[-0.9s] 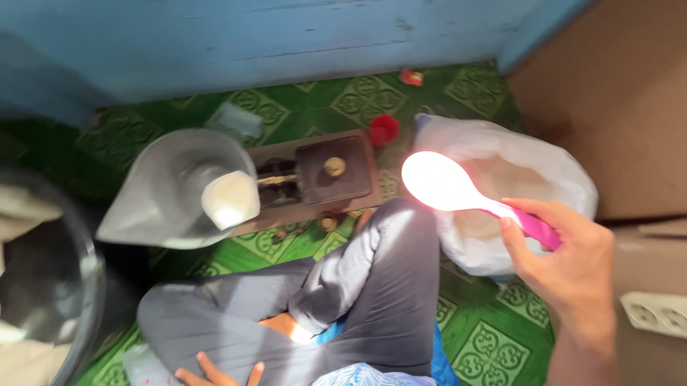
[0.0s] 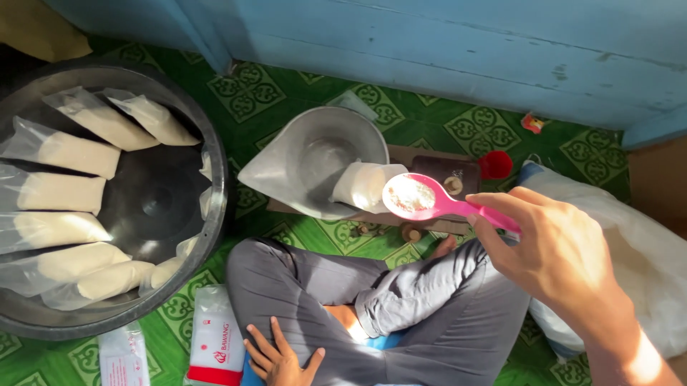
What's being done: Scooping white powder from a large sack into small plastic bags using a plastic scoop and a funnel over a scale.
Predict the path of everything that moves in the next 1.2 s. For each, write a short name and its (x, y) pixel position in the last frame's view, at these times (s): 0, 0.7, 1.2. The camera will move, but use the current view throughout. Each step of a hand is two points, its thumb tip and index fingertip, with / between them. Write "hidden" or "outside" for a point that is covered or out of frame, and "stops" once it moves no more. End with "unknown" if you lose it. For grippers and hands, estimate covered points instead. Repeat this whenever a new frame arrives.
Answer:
pink plastic scoop: (429, 200) (395, 187) (389, 186)
right hand: (480, 221)/(476, 202) (428, 203)/(427, 187) (427, 213)/(412, 189)

